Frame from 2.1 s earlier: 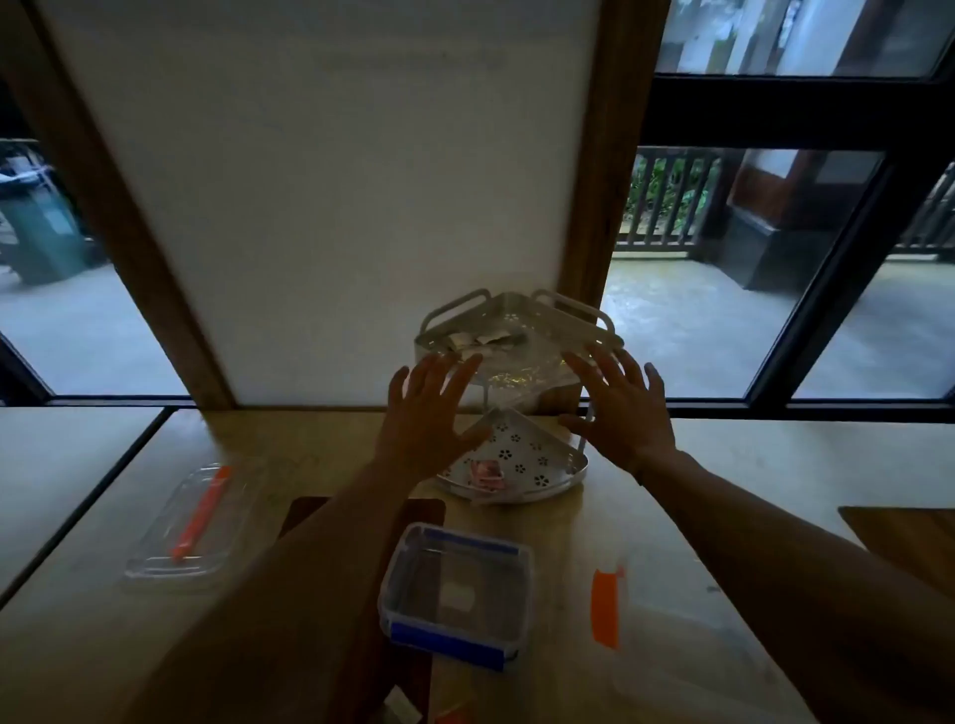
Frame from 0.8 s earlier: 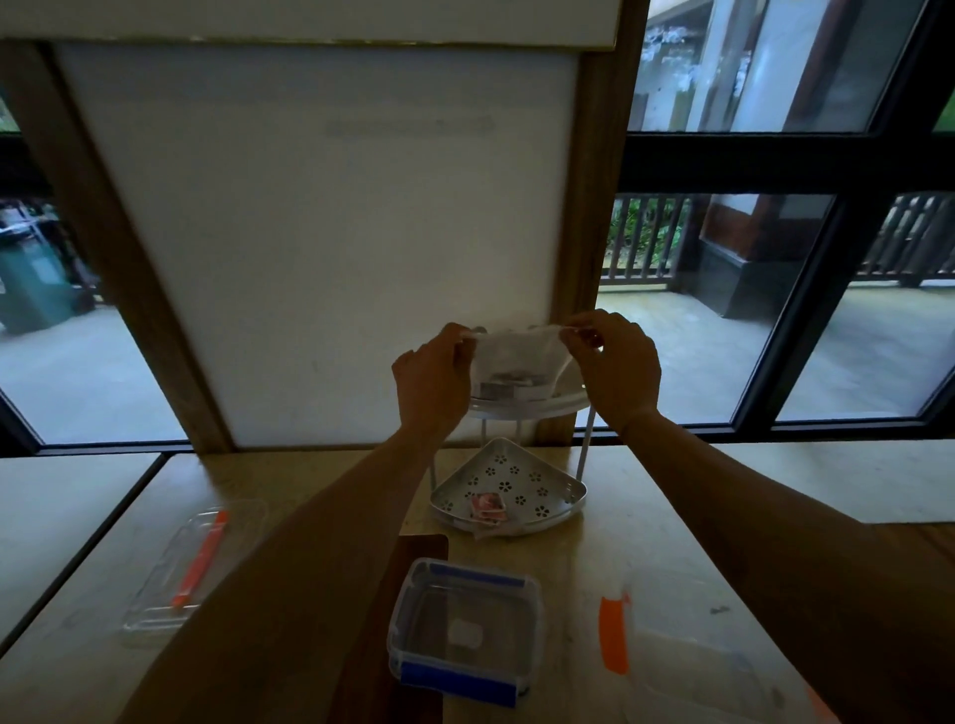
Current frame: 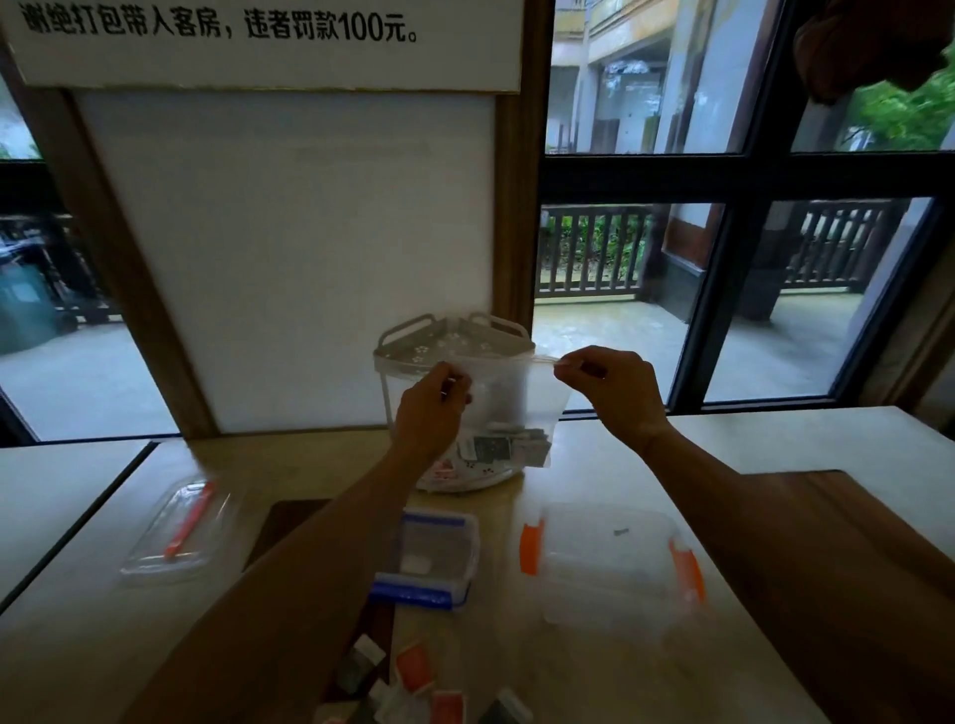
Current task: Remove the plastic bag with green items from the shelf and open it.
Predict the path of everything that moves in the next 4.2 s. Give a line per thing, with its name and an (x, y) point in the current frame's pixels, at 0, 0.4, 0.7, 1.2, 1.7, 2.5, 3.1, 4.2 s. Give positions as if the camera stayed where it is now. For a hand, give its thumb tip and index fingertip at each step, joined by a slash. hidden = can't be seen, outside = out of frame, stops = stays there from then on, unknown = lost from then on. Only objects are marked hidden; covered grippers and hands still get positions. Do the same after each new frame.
large clear zip bag: (507, 415) (591, 546) (621, 644) outside outside outside outside outside
bunch of green tea packets: (504, 446) (595, 591) (627, 693) outside outside hidden hidden outside
left hand: (467, 382)/(470, 388) (534, 517)/(544, 525) (560, 607)/(567, 618) (556, 710)/(560, 716) outside outside outside (538, 694)/(521, 720)
right hand: (561, 372)/(562, 370) (643, 502)/(642, 503) (668, 599)/(668, 598) outside outside outside outside (644, 717)/outside

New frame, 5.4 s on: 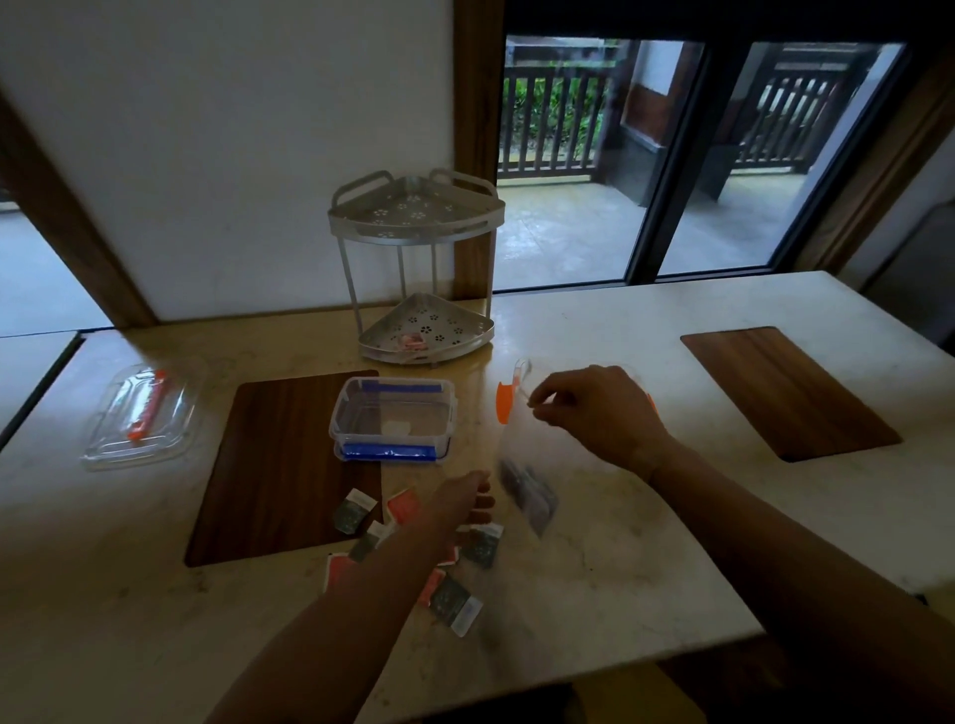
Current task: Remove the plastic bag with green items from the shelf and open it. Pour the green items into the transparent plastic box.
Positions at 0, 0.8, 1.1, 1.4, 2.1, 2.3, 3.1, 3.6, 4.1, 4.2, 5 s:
large clear zip bag: (527, 455) (566, 379) (566, 390) (562, 391) (552, 384) (557, 383) (557, 370) (578, 367) (667, 381) (692, 395) (834, 472)
bunch of green tea packets: (528, 494) (496, 413) (488, 413) (492, 416) (529, 411) (563, 424) (569, 422) (580, 424) stops
left hand: (495, 476)/(503, 492) (490, 413)/(489, 398) (487, 405)/(481, 395) (494, 399)/(489, 394) (506, 378)/(502, 371) (507, 373)/(506, 369) (512, 346)/(511, 339) (521, 372)/(514, 370) (584, 466)/(590, 450) (579, 447)/(590, 432) (778, 419)/(777, 425)
right hand: (534, 399)/(529, 394) (610, 353)/(618, 358) (606, 375)/(608, 382) (599, 385)/(601, 392) (597, 400)/(600, 404) (596, 405)/(600, 404) (588, 398)/(591, 410) (618, 365)/(616, 373) (702, 354)/(707, 348) (716, 354)/(722, 347) (809, 451)/(810, 428)

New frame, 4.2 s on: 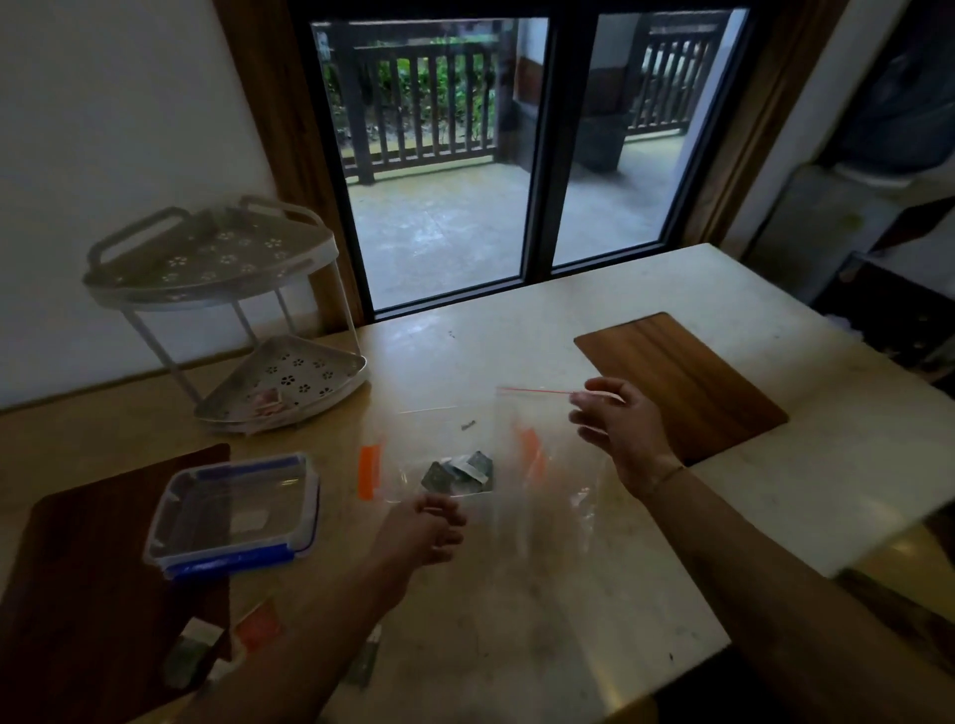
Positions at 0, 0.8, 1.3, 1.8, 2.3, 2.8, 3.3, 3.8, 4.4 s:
large clear zip bag: (546, 466) (706, 531) (697, 545) (686, 562) (688, 564) (684, 567) (684, 567) hidden hidden
left hand: (443, 530)/(454, 508) (653, 457)/(653, 463) (638, 480)/(642, 482) (625, 501)/(633, 495) (628, 509)/(632, 480) (635, 496)/(630, 463) (598, 449)/(576, 404) (371, 528)/(333, 482) (101, 686)/(69, 627)
right hand: (577, 397)/(584, 385) (686, 494)/(685, 463) (750, 603)/(747, 595) (728, 592)/(745, 607) (720, 589)/(751, 592) (729, 528)/(745, 518) (673, 421)/(679, 379) (485, 468)/(489, 401) (263, 599)/(289, 492)

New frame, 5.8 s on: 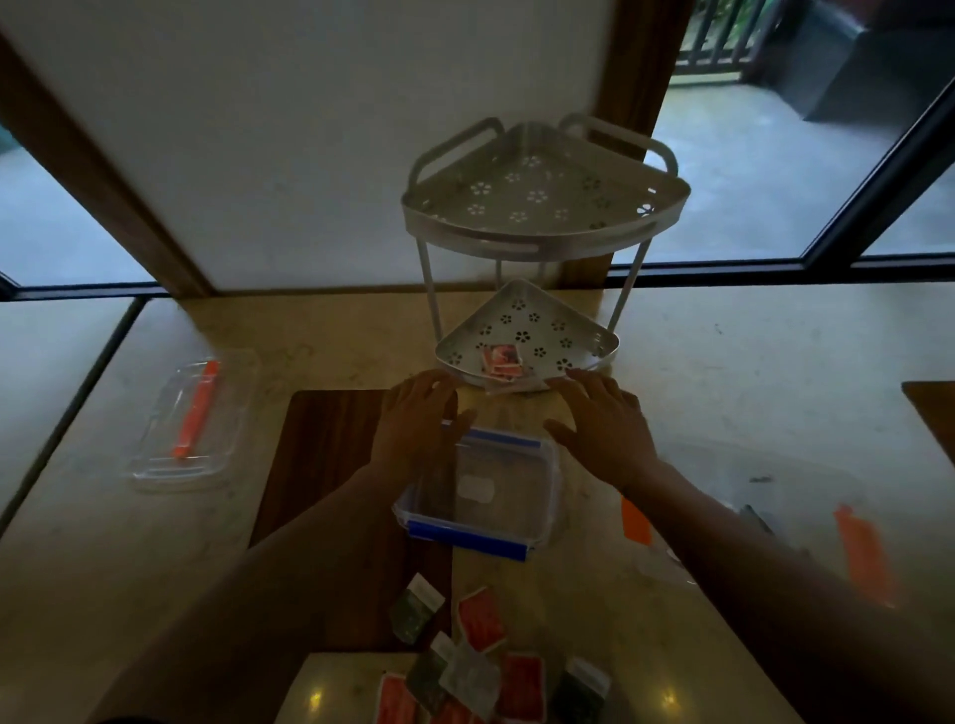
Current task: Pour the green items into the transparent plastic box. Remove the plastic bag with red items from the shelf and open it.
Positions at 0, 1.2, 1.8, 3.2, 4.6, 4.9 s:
small clear zip bag: (507, 370) (504, 369) (507, 413) outside outside outside
bunch of red tea packets: (503, 360) (503, 368) (507, 421) outside outside outside
left hand: (470, 411)/(458, 382) (482, 364)/(476, 367) (472, 385)/(475, 386) outside outside outside
right hand: (547, 422)/(551, 380) (527, 360)/(528, 363) (538, 394)/(539, 390) outside outside outside

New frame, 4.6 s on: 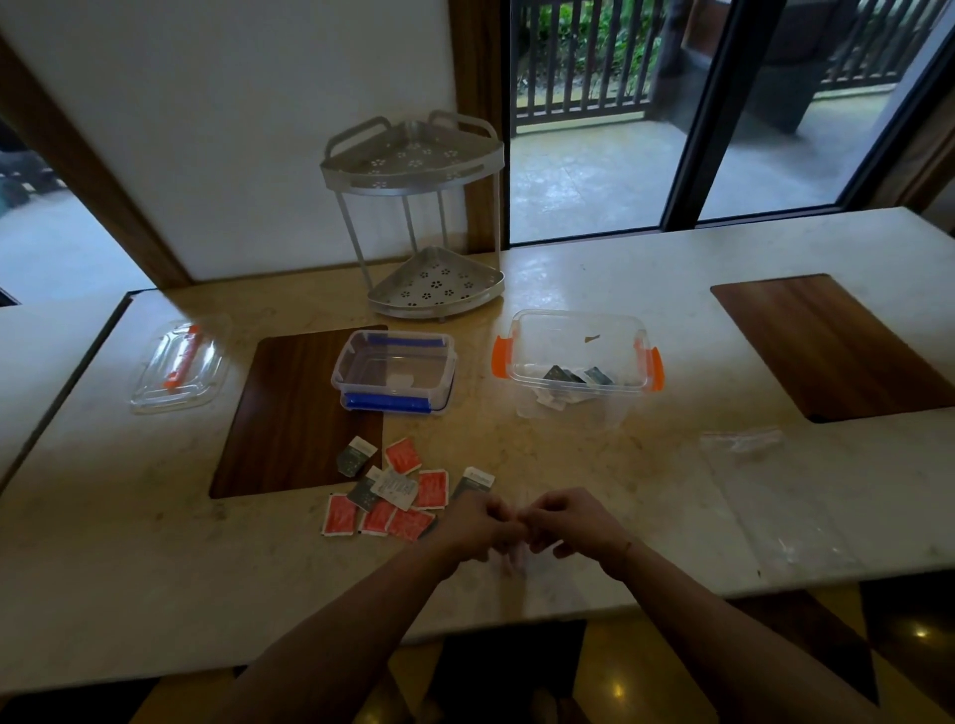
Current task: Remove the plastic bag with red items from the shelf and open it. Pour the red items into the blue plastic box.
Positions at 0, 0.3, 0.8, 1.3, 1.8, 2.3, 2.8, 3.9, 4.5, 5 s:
small clear zip bag: (518, 546) (514, 541) (511, 545) (516, 530) (517, 510) (507, 486) (496, 454) (358, 365) (370, 359) (377, 359)
bunch of red tea packets: (516, 557) (514, 555) (512, 557) (514, 537) (515, 513) (508, 499) (497, 466) (359, 375) (369, 370) (381, 368)
left hand: (524, 529)/(517, 530) (516, 523)/(511, 528) (511, 520)/(503, 536) (498, 508)/(482, 517) (500, 484)/(492, 499) (500, 452)/(505, 467) (454, 442)/(463, 460) (327, 373)/(333, 377) (339, 352)/(336, 361) (350, 340)/(347, 342)
right hand: (522, 509)/(524, 527) (522, 514)/(521, 532) (523, 522)/(521, 538) (544, 513)/(551, 527) (548, 493)/(558, 506) (507, 467)/(509, 465) (481, 418)/(476, 417) (382, 344)/(381, 347) (403, 359)/(404, 367) (406, 372)/(409, 378)

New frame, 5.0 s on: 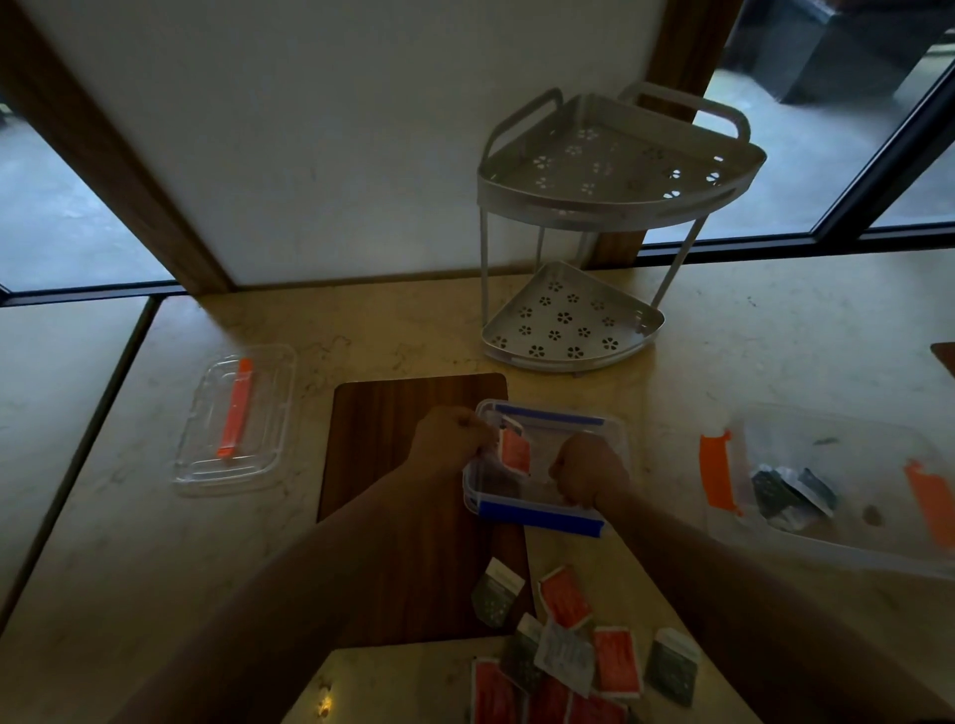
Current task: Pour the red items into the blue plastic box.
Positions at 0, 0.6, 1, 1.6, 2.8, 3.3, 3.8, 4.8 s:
small clear zip bag: (522, 452) (520, 443) (518, 441) (519, 426) (525, 432) (587, 471) (822, 485) outside
left hand: (491, 429)/(490, 436) (497, 406)/(497, 415) (501, 398)/(496, 408) (502, 394)/(498, 400) (475, 417)/(478, 418) (552, 509)/(546, 500) (706, 450)/(700, 403) outside
right hand: (555, 465)/(558, 473) (547, 457)/(547, 470) (547, 454)/(545, 469) (549, 450)/(548, 468) (567, 444)/(560, 453) (649, 439)/(641, 442) (869, 473)/(863, 472) outside

